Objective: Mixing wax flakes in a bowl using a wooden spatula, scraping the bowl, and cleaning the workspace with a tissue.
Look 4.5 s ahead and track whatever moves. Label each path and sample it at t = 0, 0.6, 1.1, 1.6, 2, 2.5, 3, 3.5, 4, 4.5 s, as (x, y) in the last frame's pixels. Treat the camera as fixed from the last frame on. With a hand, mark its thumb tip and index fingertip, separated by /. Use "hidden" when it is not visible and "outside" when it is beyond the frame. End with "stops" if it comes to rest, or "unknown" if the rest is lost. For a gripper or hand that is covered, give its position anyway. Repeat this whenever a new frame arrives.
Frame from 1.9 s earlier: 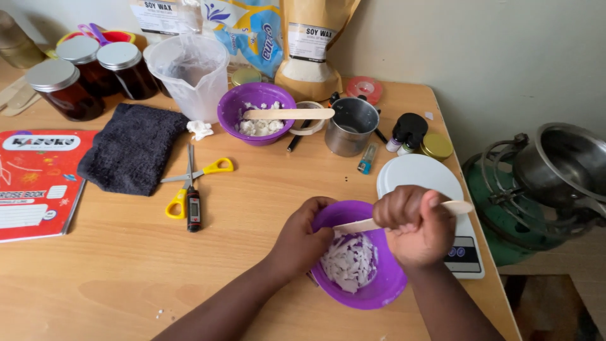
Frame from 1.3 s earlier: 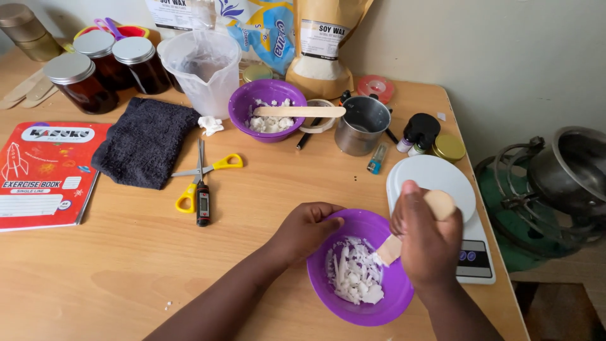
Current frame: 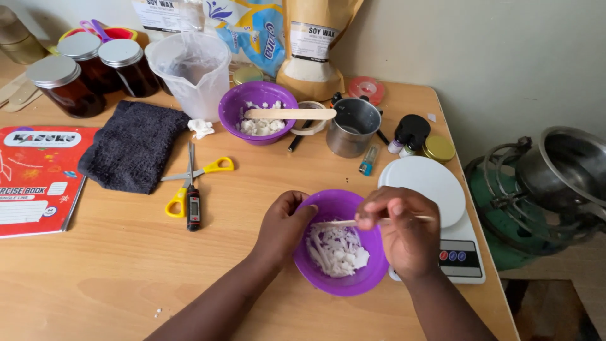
purple plastic bowl: (341, 243) (348, 252) (346, 245) (346, 248) (350, 254) (350, 252) (348, 249) stops
wooden spatula: (371, 222) (391, 227) (406, 225) (390, 226) (408, 238) (408, 245) (399, 246) (396, 250) (393, 249) (390, 251)
left hand: (315, 209)/(316, 205) (321, 209)/(331, 216) (312, 206)/(325, 209) (313, 209)/(325, 212) (323, 211)/(332, 221) (320, 210)/(329, 219) (318, 209)/(329, 216) (316, 207)/(323, 219) (316, 207)/(326, 216) (317, 207)/(328, 212)
right hand: (392, 202)/(367, 213) (469, 225)/(404, 242) (461, 178)/(423, 198) (449, 176)/(423, 190) (476, 216)/(426, 252) (439, 210)/(433, 257) (421, 215)/(420, 258) (410, 218)/(413, 262) (407, 219)/(409, 263) (400, 218)/(405, 259)

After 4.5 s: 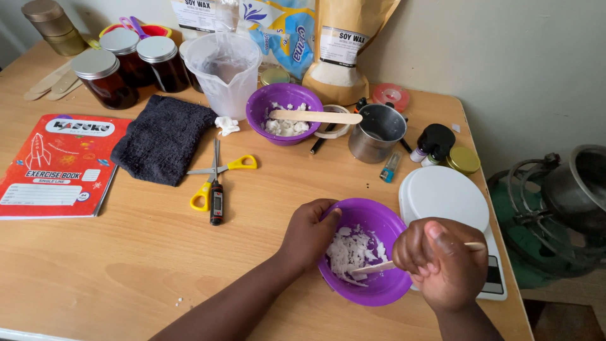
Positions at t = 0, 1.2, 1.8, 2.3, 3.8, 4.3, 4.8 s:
purple plastic bowl: (365, 252) (366, 251) (366, 252) (367, 256) (352, 229) stops
wooden spatula: (419, 260) (410, 265) (434, 246) (410, 240) (418, 217) (408, 222) (408, 222)
left hand: (339, 210)/(349, 217) (337, 211)/(347, 217) (336, 211)/(347, 217) (341, 213)/(351, 220) (314, 181)/(297, 163) (257, 116)/(251, 116) (259, 124)/(250, 119)
right hand: (430, 228)/(433, 269) (406, 264)/(426, 280) (465, 225)/(462, 259) (412, 219)/(413, 256) (477, 173)/(454, 171) (541, 192)/(549, 186) (335, 103)/(337, 108)

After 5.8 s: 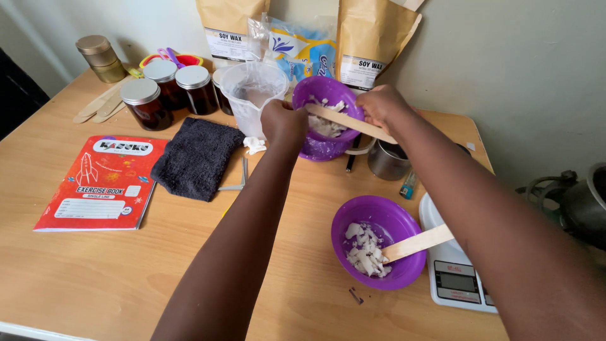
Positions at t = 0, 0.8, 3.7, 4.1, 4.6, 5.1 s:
purple plastic bowl: (328, 111) (362, 170) (373, 190) (372, 188) (387, 192) (389, 191)
wooden spatula: (351, 123) (402, 202) (473, 229) (424, 213) (440, 250) (466, 246)
left hand: (306, 111)/(299, 115) (322, 161)/(329, 157) (327, 189)/(339, 171) (338, 199)/(341, 158) (368, 208)/(359, 167) (366, 211)/(357, 165)
right hand: (352, 100)/(359, 100) (475, 185)/(452, 176) (503, 269)/(516, 251) (447, 228)/(448, 213) (455, 268)/(450, 263) (486, 264)/(483, 258)

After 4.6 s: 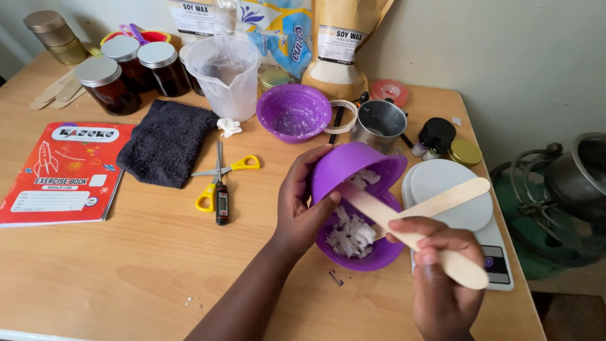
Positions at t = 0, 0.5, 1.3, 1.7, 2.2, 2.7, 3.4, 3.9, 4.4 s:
purple plastic bowl: (358, 173) (359, 173) (358, 184) (354, 178) (340, 168) (343, 166) (350, 177) stops
wooden spatula: (413, 235) (441, 228) (445, 243) (478, 250) (435, 213) (422, 218) (436, 210) (433, 207) (424, 222)
left hand: (338, 192)/(329, 148) (333, 195)/(328, 146) (346, 212)/(339, 156) (339, 204)/(332, 151) (296, 167)/(306, 134) (311, 185)/(313, 143) (311, 196)/(299, 193) (311, 195)/(297, 192) (312, 197)/(305, 180)
right hand: (429, 253)/(425, 247) (462, 246)/(459, 240) (461, 243)/(457, 241) (516, 254)/(505, 248) (481, 232)/(447, 212) (452, 239)/(439, 219) (471, 231)/(453, 211) (466, 225)/(448, 208) (449, 237)/(444, 225)

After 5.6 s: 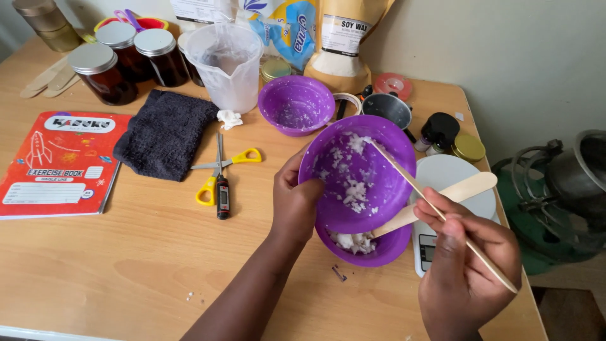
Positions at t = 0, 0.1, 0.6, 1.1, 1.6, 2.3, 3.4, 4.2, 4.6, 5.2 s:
purple plastic bowl: (357, 174) (358, 175) (360, 177) (360, 179) (359, 177) (349, 169) (365, 166) (360, 171) (370, 173) (368, 179)
wooden spatula: (442, 216) (442, 216) (457, 204) (411, 210) (432, 188) (414, 181) (453, 181) (391, 220) (487, 219) (449, 214)
left hand: (318, 191)/(331, 158) (318, 191)/(332, 169) (320, 190)/(331, 145) (321, 194)/(336, 143) (322, 193)/(336, 140) (314, 187)/(319, 140) (314, 151)/(334, 142) (320, 182)/(328, 135) (323, 200)/(348, 151) (318, 192)/(335, 146)
right hand: (452, 218)/(447, 215) (449, 216)/(443, 209) (468, 205)/(464, 207) (405, 216)/(415, 226) (435, 183)/(442, 190) (433, 172)/(430, 183) (493, 184)/(468, 182) (397, 231)/(399, 231) (503, 218)/(491, 216) (475, 221)/(468, 222)

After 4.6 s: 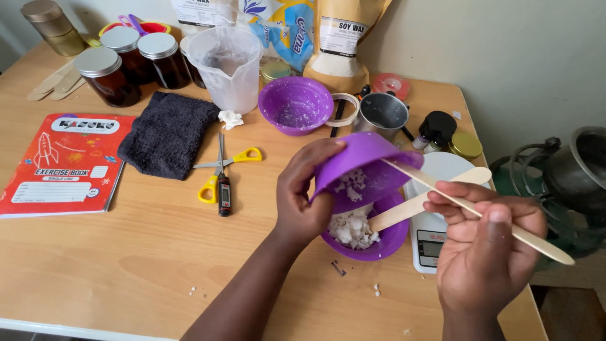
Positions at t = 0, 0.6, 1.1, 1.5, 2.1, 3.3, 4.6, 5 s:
purple plastic bowl: (365, 169) (363, 175) (350, 167) (360, 182) (356, 173) (351, 160) (356, 172) (363, 178)
wooden spatula: (476, 210) (441, 207) (442, 177) (418, 190) (448, 193) (428, 181) (412, 194) (430, 189)
left hand: (319, 196)/(342, 147) (315, 188)/(331, 143) (311, 180)/(318, 134) (317, 188)/(337, 146) (314, 185)/(327, 140) (311, 183)/(326, 142) (314, 184)/(323, 151) (320, 190)/(334, 155)
right hand: (491, 209)/(481, 208) (465, 213)/(459, 214) (484, 181)/(461, 183) (426, 185)/(429, 189) (448, 186)/(454, 191) (440, 181)/(432, 176) (435, 196)/(436, 201) (460, 190)/(456, 190)

